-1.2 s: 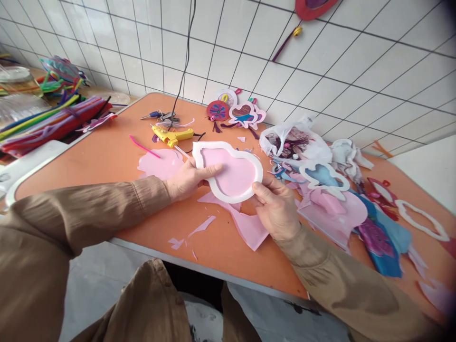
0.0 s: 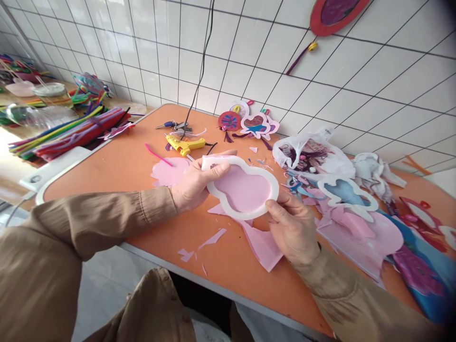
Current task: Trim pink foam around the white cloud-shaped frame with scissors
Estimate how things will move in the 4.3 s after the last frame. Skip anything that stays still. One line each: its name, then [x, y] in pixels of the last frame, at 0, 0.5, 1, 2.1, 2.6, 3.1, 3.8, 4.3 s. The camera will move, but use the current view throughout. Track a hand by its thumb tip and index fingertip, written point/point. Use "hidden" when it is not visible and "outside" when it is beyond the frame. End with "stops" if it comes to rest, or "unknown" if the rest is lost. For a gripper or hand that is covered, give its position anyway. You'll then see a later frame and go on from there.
white cloud-shaped frame with pink foam: [242, 188] [241, 190] [242, 187] [239, 186] [242, 179] [267, 156] [267, 154] [261, 157]
left hand: [233, 162]/[236, 157] [234, 160]/[237, 157] [235, 169]/[235, 164] [230, 154]/[228, 162] [239, 146]/[234, 156] [270, 113]/[259, 129] [278, 146]/[271, 145] [268, 143]/[260, 153]
right hand: [263, 200]/[267, 198] [263, 201]/[267, 202] [263, 199]/[269, 200] [257, 201]/[259, 203] [260, 199]/[261, 201] [283, 182]/[285, 191] [290, 170]/[291, 181] [279, 175]/[281, 185]

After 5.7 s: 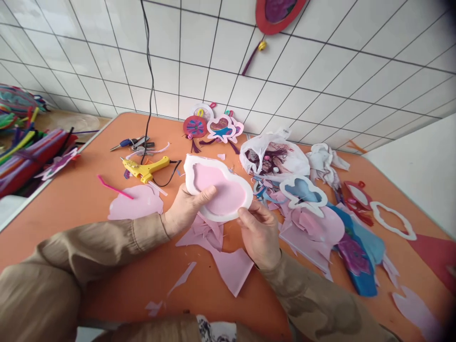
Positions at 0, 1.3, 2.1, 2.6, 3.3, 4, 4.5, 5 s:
left hand: [218, 186]/[219, 182] [210, 176]/[218, 184] [207, 163]/[208, 174] [204, 158]/[202, 170] [224, 159]/[217, 178] [209, 155]/[210, 164] [204, 156]/[207, 164] [207, 151]/[204, 160]
right hand: [237, 207]/[239, 210] [238, 212]/[243, 216] [237, 213]/[240, 217] [233, 216]/[235, 216] [233, 213]/[237, 223] [233, 219]/[238, 226] [233, 220]/[241, 230] [254, 210]/[247, 207]

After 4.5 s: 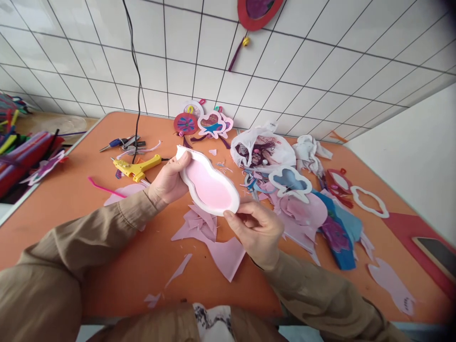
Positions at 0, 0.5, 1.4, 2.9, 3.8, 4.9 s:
white cloud-shaped frame with pink foam: [208, 183] [202, 180] [206, 191] stops
black-handled scissors: hidden [243, 209] [244, 212] [252, 199] stops
left hand: [192, 151]/[196, 159] [196, 147]/[194, 155] [208, 163]/[206, 173] [213, 175]/[205, 187] stops
right hand: [224, 210]/[231, 220] [244, 201]/[238, 199] [250, 214]/[235, 201] [272, 207]/[245, 195] stops

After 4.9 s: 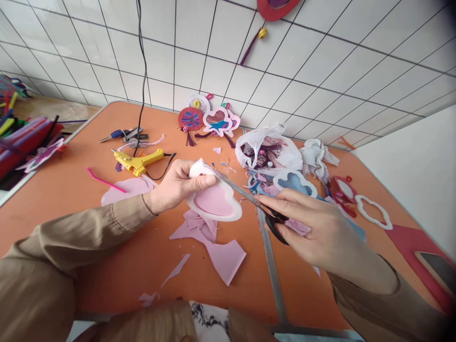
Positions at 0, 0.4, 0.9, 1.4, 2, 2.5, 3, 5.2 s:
black-handled scissors: [256, 203] [256, 203] [253, 203] [251, 202] [278, 202] [294, 197] stops
left hand: [219, 178]/[212, 187] [220, 179]/[208, 187] [221, 182]/[209, 187] [220, 178]/[210, 186] [232, 199]/[212, 205] [218, 198]/[189, 202] [209, 197]/[190, 201] [207, 197]/[191, 202]
right hand: [281, 212]/[253, 201] [279, 212]/[251, 201] [272, 213]/[246, 199] [268, 212]/[245, 202] [295, 208]/[265, 196] [318, 204]/[282, 197] [323, 213]/[290, 205] [327, 201]/[299, 196]

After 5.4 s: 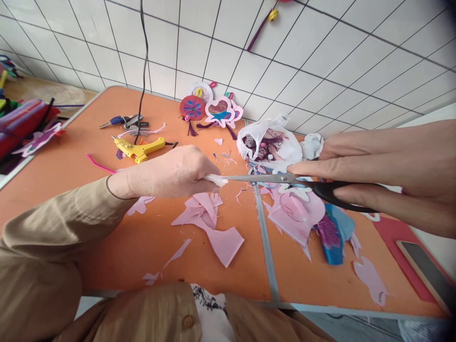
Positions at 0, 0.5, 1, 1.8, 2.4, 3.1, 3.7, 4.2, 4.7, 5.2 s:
white cloud-shaped frame with pink foam: [214, 181] [213, 176] [205, 175] [202, 168] [201, 183] [196, 176] [193, 184] [192, 184] [192, 184] [195, 189]
black-handled scissors: [298, 183] [297, 177] [301, 165] [284, 177] [274, 180] [271, 176] [264, 157] [259, 171] [254, 161] [248, 147]
left hand: [212, 184]/[193, 185] [212, 181]/[198, 189] [226, 173]/[221, 178] [221, 164]/[202, 175] [227, 168]/[220, 176] [220, 167]/[204, 175] [225, 177]/[204, 180] [216, 180]/[195, 181] [219, 180]/[195, 182] [221, 184]/[198, 180]
right hand: [331, 186]/[292, 185] [330, 181]/[288, 180] [320, 171]/[286, 165] [303, 184]/[274, 177] [278, 187]/[262, 179] [267, 184]/[256, 165] [248, 185]/[243, 160] [256, 184]/[241, 165] unknown

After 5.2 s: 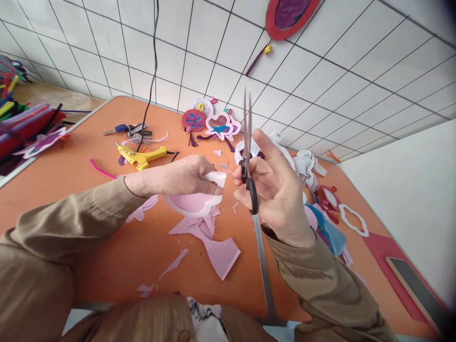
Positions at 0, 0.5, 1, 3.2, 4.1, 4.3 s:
white cloud-shaped frame with pink foam: [197, 198] [196, 197] [200, 208] [227, 194] [240, 188] [241, 187]
black-handled scissors: [247, 161] [235, 197] [232, 202] [238, 232] stops
left hand: [221, 194]/[200, 189] [234, 185]/[215, 187] [239, 198]/[221, 193] [244, 185]/[241, 155] [238, 210]/[244, 168] [238, 202]/[240, 159]
right hand: [225, 184]/[239, 134] [237, 200]/[231, 194] [233, 205]/[226, 198] [253, 185]/[254, 185] [268, 181]/[268, 184] [270, 180]/[270, 182]

